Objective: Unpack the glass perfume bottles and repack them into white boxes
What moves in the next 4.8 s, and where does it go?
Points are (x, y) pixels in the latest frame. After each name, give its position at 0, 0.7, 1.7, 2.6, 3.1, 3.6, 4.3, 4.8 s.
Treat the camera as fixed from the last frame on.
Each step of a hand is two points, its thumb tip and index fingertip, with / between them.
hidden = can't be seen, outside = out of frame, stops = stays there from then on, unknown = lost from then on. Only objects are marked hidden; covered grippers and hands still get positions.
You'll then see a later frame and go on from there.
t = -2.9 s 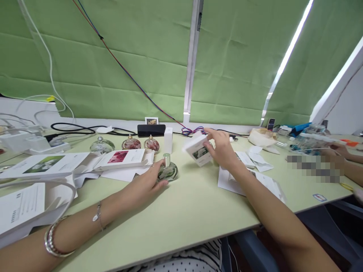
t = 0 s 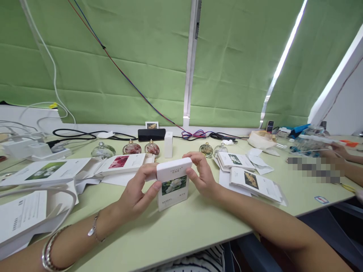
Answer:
white box with green flower picture: (173, 186) (172, 186) (166, 186) (170, 174) (173, 179) stops
left hand: (157, 181)/(162, 171) (150, 179)/(156, 170) (165, 178)/(164, 155) (165, 177)/(164, 164) (168, 183)/(169, 168) (158, 172)/(162, 174) (157, 172)/(158, 175) (156, 173)/(156, 176)
right hand: (188, 170)/(187, 162) (185, 169)/(180, 169) (167, 190)/(172, 172) (186, 164)/(184, 162) (187, 168)/(187, 155) (187, 165)/(183, 165) (186, 169)/(183, 170) (186, 170)/(183, 171)

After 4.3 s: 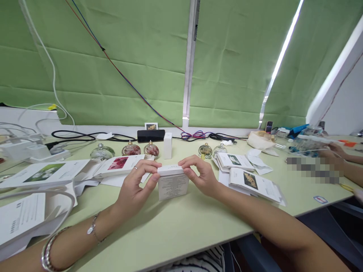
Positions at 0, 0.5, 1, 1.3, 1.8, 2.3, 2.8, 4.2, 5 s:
white box with green flower picture: (172, 183) (172, 183) (172, 184) (172, 184) (172, 184) (172, 184) (173, 181) (180, 145) (179, 145)
left hand: (157, 173)/(157, 176) (156, 174)/(156, 177) (156, 179)/(157, 182) (155, 180)/(155, 181) (155, 179)/(160, 177) (156, 179)/(161, 177) (162, 178)/(164, 170) (168, 195)/(173, 192) (168, 196)/(172, 194)
right hand: (185, 169)/(182, 171) (185, 171)/(182, 172) (186, 174)/(183, 177) (185, 175)/(182, 177) (185, 176)/(182, 177) (185, 176)/(182, 178) (179, 181)/(177, 170) (177, 152)/(186, 138) (169, 164)/(162, 152)

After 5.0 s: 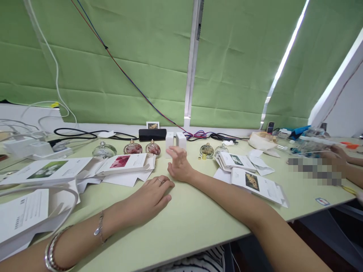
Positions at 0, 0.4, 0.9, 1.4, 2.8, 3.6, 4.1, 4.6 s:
white box with pink flower picture: (125, 162) (125, 162) (130, 163) (154, 167) (169, 177) stops
left hand: (170, 195)/(174, 193) (170, 195)/(174, 191) (171, 195)/(174, 193) (170, 195)/(175, 193) (172, 184)/(169, 169) (170, 180)/(167, 167) stops
right hand: (170, 163)/(164, 151) (160, 174)/(152, 170) (167, 169)/(156, 172) (159, 169)/(155, 160) (184, 169)/(177, 165) (189, 177)/(177, 162) (187, 179)/(177, 164) (191, 185)/(179, 163)

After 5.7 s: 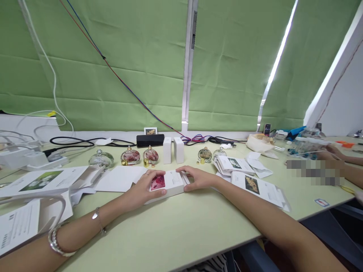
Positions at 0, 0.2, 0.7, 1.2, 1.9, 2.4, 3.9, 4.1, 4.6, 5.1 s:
white box with pink flower picture: (165, 184) (165, 184) (165, 184) (165, 184) (164, 184) (164, 185) (178, 166) (184, 162) (185, 162) (182, 160)
white folding cardboard insert: (120, 178) (120, 178) (120, 178) (120, 178) (120, 178) (120, 178) (120, 178) (120, 178) (122, 178) (145, 179)
left hand: (168, 189)/(166, 174) (168, 190)/(166, 175) (167, 189)/(166, 174) (167, 190)/(165, 174) (167, 189)/(165, 174) (167, 189)/(165, 174) (164, 191)/(160, 162) (166, 200)/(174, 185) (161, 190)/(165, 180) (164, 192)/(167, 181)
right hand: (184, 192)/(175, 171) (184, 193)/(175, 170) (183, 191)/(177, 168) (182, 190)/(177, 168) (181, 179)/(178, 169) (181, 178)/(178, 172) (180, 175)/(183, 163) (185, 169)/(189, 162) (183, 169)/(194, 154) (184, 174)/(183, 160)

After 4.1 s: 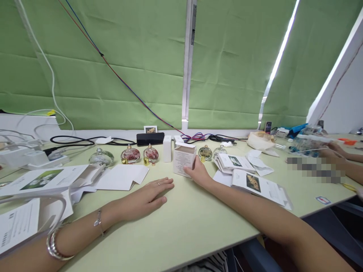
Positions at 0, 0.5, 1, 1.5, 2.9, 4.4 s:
white folding cardboard insert: (121, 178) (122, 177) (145, 178) (164, 184) (168, 193) (169, 186)
left hand: (166, 198)/(174, 183) (161, 188)/(165, 178) (164, 190)/(167, 179) (159, 180)/(159, 169) (165, 204)/(171, 182) (160, 195)/(169, 188)
right hand: (185, 168)/(189, 160) (183, 167)/(193, 152) (184, 172)/(183, 159) (173, 188)/(168, 180) (171, 202)/(171, 183) (171, 195)/(174, 177)

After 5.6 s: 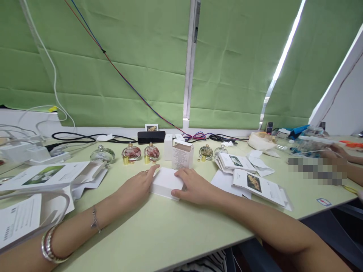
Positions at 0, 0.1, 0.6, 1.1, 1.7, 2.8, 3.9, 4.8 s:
left hand: (143, 184)/(157, 167) (141, 184)/(156, 167) (142, 184)/(156, 172) (141, 186)/(156, 177) (142, 186)/(156, 178) (142, 184)/(156, 174) (151, 185)/(158, 176) (151, 188)/(157, 181)
right hand: (171, 193)/(174, 176) (171, 193)/(174, 176) (172, 189)/(174, 176) (175, 183)/(174, 178) (175, 183)/(174, 177) (177, 181)/(173, 178) (177, 178)/(173, 176) (169, 201)/(173, 179)

